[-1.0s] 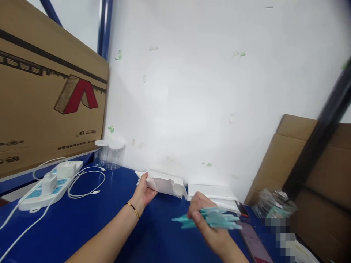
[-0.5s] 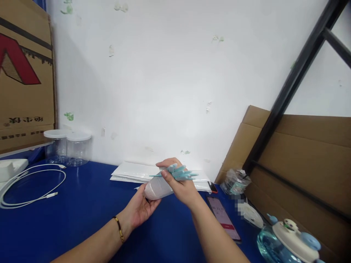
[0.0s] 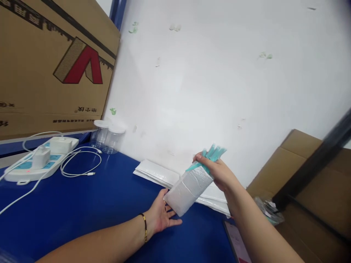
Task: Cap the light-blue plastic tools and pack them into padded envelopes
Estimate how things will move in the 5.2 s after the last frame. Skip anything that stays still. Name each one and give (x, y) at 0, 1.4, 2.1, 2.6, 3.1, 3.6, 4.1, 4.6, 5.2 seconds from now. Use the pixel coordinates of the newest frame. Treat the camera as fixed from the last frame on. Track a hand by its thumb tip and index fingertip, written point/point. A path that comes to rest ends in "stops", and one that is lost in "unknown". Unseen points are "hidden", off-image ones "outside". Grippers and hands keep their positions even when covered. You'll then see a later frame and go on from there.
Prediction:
white padded envelope: (188, 190) (190, 180) (202, 173) (207, 185) (204, 187) stops
white padded envelope: (157, 172) (157, 172) (157, 172) (157, 172) (166, 184) (180, 203) (196, 200) (188, 183) (174, 183)
left hand: (168, 189)/(175, 196) (171, 184)/(179, 189) (165, 176)/(173, 185) (159, 177)/(161, 182) unknown
right hand: (198, 155)/(196, 159) (200, 151)/(197, 149) (222, 167)/(219, 172) (191, 181)/(191, 174) (182, 195)/(176, 189) (184, 241)/(189, 201) (185, 240)/(187, 203) (187, 230)/(183, 212) (187, 231)/(182, 215)

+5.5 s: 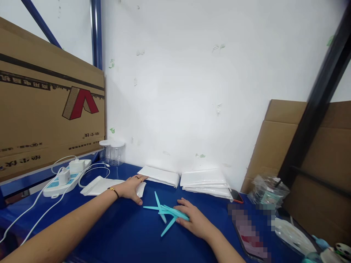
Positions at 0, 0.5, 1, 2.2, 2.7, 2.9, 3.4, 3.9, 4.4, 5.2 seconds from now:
left hand: (141, 202)/(150, 179) (158, 208)/(156, 205) (179, 200)/(177, 199) (174, 194)/(173, 191) (175, 215)/(174, 212) (176, 206)/(175, 207) (175, 206)/(175, 201) (175, 205)/(174, 204) (177, 214)/(174, 208) (177, 215)/(176, 208)
right hand: (178, 221)/(174, 210) (185, 227)/(182, 217) (189, 200)/(190, 205) (194, 200)/(194, 200) (187, 212)/(186, 212) (188, 207)/(188, 208) (194, 207)/(195, 209) (193, 209)/(196, 212) (187, 213)/(187, 213) (199, 221)/(200, 219)

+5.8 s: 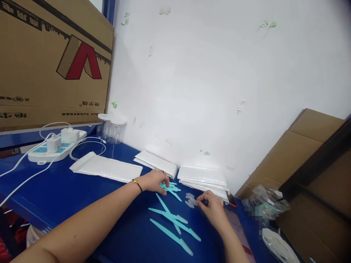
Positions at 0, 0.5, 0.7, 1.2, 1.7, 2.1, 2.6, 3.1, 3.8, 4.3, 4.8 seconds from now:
light-blue plastic tool: (172, 236) (172, 236) (172, 236) (172, 236) (172, 236) (172, 236) (174, 230) (179, 197) (181, 186) stops
light-blue plastic tool: (168, 213) (168, 213) (168, 213) (168, 213) (168, 213) (177, 212) hidden hidden hidden hidden hidden
light-blue plastic tool: (184, 227) (184, 227) (184, 227) (176, 214) (169, 190) hidden hidden hidden hidden hidden hidden
left hand: (165, 195)/(166, 188) (167, 196)/(167, 193) (166, 190)/(165, 189) (167, 215)/(167, 208) (168, 197)/(168, 189) (168, 209)/(167, 205) (167, 233)/(166, 224) (172, 199)/(172, 201) (177, 185)/(175, 189) stops
right hand: (198, 200)/(197, 202) (186, 204)/(187, 209) (191, 201)/(191, 207) (185, 219)/(187, 218) (194, 207)/(197, 207) (190, 224)/(191, 224) (194, 205)/(197, 212) (194, 203)/(193, 209) (202, 191)/(199, 190) (200, 191)/(196, 190) (198, 192)/(194, 191)

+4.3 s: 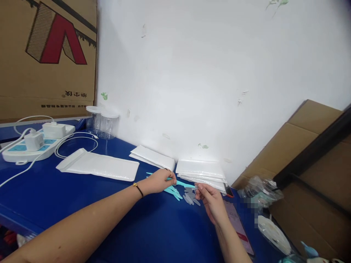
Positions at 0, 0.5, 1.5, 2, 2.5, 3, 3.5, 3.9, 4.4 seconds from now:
light-blue plastic tool: (182, 184) (181, 185) (171, 214) stops
light-blue plastic tool: hidden hidden hidden hidden (175, 186) (178, 187) (175, 202) (171, 208) (171, 208)
clear plastic cap: (195, 188) (192, 188) (187, 222) stops
clear plastic cap: hidden hidden hidden hidden (187, 189) (189, 189) (184, 203) (186, 213) (186, 213)
clear plastic cap: hidden hidden hidden hidden hidden hidden hidden (186, 207) (188, 192)
left hand: (177, 182)/(174, 185) (177, 182)/(174, 185) (167, 191)/(166, 191) (167, 191)/(166, 191) (168, 186)/(168, 187) (169, 186)/(171, 186) (171, 205)/(170, 202) (166, 188)/(169, 184) (168, 188)/(168, 186)
right hand: (200, 186)/(196, 185) (198, 187)/(193, 186) (193, 198)/(192, 200) (194, 197)/(191, 196) (191, 194)/(187, 193) (193, 192)/(193, 190) (187, 203)/(187, 201) (191, 209)/(190, 208) (191, 194)/(189, 193)

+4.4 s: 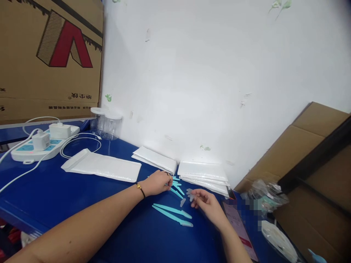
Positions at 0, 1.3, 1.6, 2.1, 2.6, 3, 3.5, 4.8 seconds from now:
light-blue plastic tool: (175, 186) (179, 190) (180, 192) (173, 211) (173, 211) (173, 211) (173, 211) hidden
light-blue plastic tool: hidden hidden hidden hidden (176, 191) (180, 195) (179, 196) (170, 204)
left hand: (170, 190)/(170, 188) (174, 189)/(173, 188) (176, 191)/(174, 190) (173, 192)/(177, 187) (174, 190)/(173, 189) (176, 194)/(176, 193) (175, 195)/(174, 195) (162, 186)/(159, 182)
right hand: (193, 196)/(191, 195) (192, 198)/(193, 201) (190, 199)/(191, 202) (190, 201)/(186, 198) (192, 199)/(192, 203) (190, 201)/(190, 204) (195, 203)/(195, 206) (207, 206)/(206, 204)

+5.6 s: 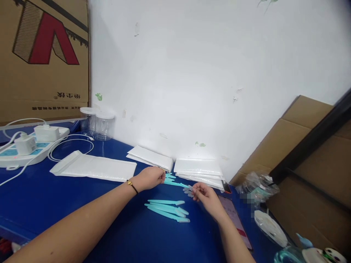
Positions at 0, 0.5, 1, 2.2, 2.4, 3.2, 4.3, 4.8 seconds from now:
light-blue plastic tool: (175, 183) (176, 184) (178, 202) (178, 202) (178, 202) hidden hidden hidden
light-blue plastic tool: hidden hidden (167, 181) (174, 185) (176, 187) (177, 202) hidden hidden
light-blue plastic tool: hidden hidden hidden hidden hidden (171, 182) (169, 208) (169, 208)
clear plastic cap: (190, 188) (190, 188) (189, 214) (189, 214) (189, 214) hidden hidden hidden
clear plastic cap: hidden hidden (193, 191) (187, 187) (186, 189) hidden hidden hidden
left hand: (160, 180)/(162, 183) (160, 181)/(162, 183) (163, 187)/(163, 183) (166, 184)/(167, 186) (167, 186)/(168, 187) (168, 190)/(168, 189) (165, 183)/(165, 184) (164, 183)/(165, 184)
right hand: (194, 188)/(193, 191) (193, 189)/(193, 192) (197, 193)/(194, 194) (191, 190)/(193, 190) (188, 192)/(190, 191) (189, 196)/(185, 195) (189, 188)/(188, 189) (185, 198)/(181, 196)

